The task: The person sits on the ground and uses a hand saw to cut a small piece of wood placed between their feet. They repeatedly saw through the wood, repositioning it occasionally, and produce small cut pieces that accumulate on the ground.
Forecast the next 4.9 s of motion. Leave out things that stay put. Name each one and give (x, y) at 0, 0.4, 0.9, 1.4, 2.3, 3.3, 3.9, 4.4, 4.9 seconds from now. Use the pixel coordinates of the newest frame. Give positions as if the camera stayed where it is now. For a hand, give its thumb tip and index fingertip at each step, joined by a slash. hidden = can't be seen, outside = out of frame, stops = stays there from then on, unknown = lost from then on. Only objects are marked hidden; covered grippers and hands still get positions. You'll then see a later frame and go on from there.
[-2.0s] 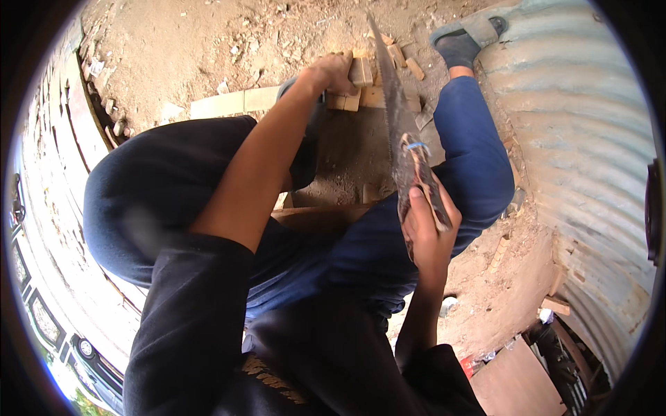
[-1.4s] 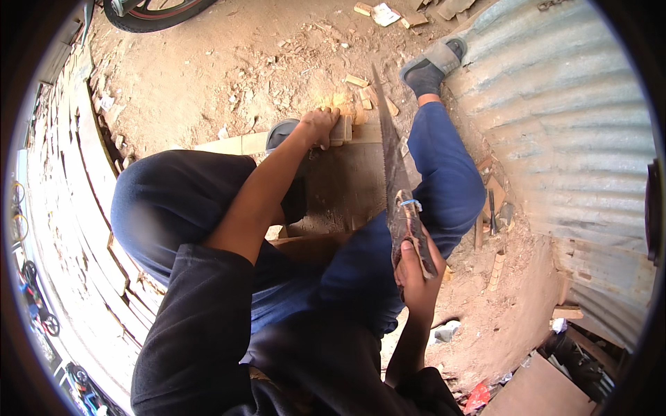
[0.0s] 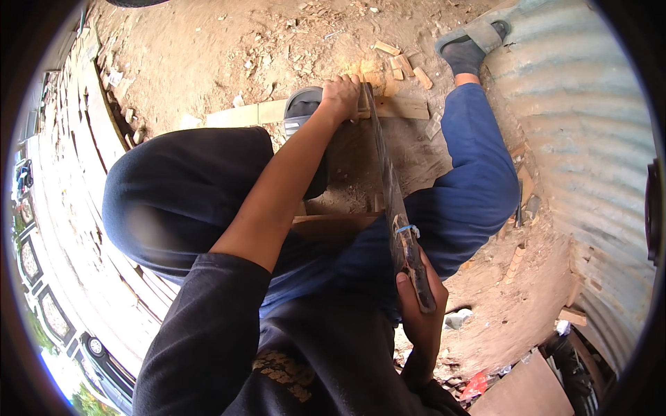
hand saw with worn wooden handle: (395, 208) (394, 217) (392, 197) (382, 170) (378, 165) (393, 174) (386, 143) (380, 122) (390, 158)
right hand: (401, 275)/(413, 245) (393, 281)/(408, 249) (387, 251)/(402, 219) (374, 216)/(385, 193) (369, 215)/(385, 186) (390, 224)/(399, 196) (385, 195)/(392, 171) (383, 172)/(384, 152) (392, 199)/(395, 169)

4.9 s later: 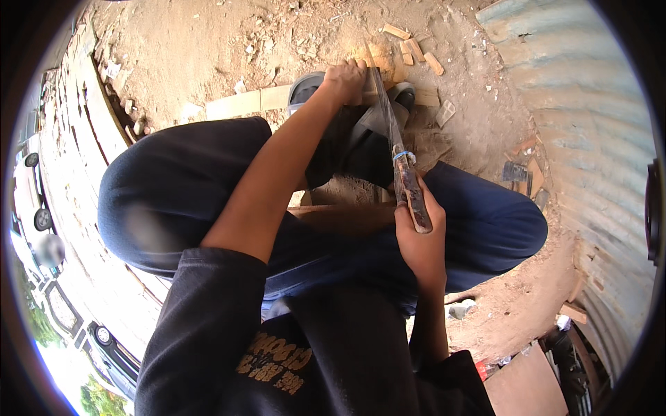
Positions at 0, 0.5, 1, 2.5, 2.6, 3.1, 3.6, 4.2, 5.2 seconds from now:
hand saw with worn wooden handle: (399, 149) (398, 173) (402, 188) (399, 193) (394, 184) (390, 149) (399, 193) (393, 138) (387, 106)
left hand: (359, 95)/(354, 67) (351, 92)/(353, 63) (359, 105)/(353, 63) (351, 102)/(351, 68) (352, 102)/(351, 69) (350, 104)/(353, 69) (347, 91)/(349, 84) (346, 98)/(354, 75) (348, 100)/(352, 84)
right hand: (400, 192)/(403, 161) (402, 237)/(412, 203) (404, 246)/(415, 212) (395, 246)/(410, 213) (391, 237)/(406, 203) (386, 205)/(398, 174) (397, 244)/(407, 213) (393, 196)/(400, 165) (388, 158)/(389, 137)

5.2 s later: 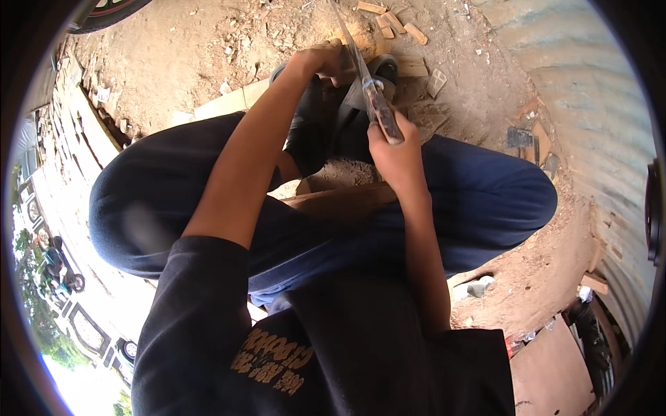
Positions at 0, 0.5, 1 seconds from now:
hand saw with worn wooden handle: (367, 80) (370, 114) (366, 80)
right hand: (376, 133)/(375, 111) (371, 154)/(376, 127) (372, 128)/(374, 106)

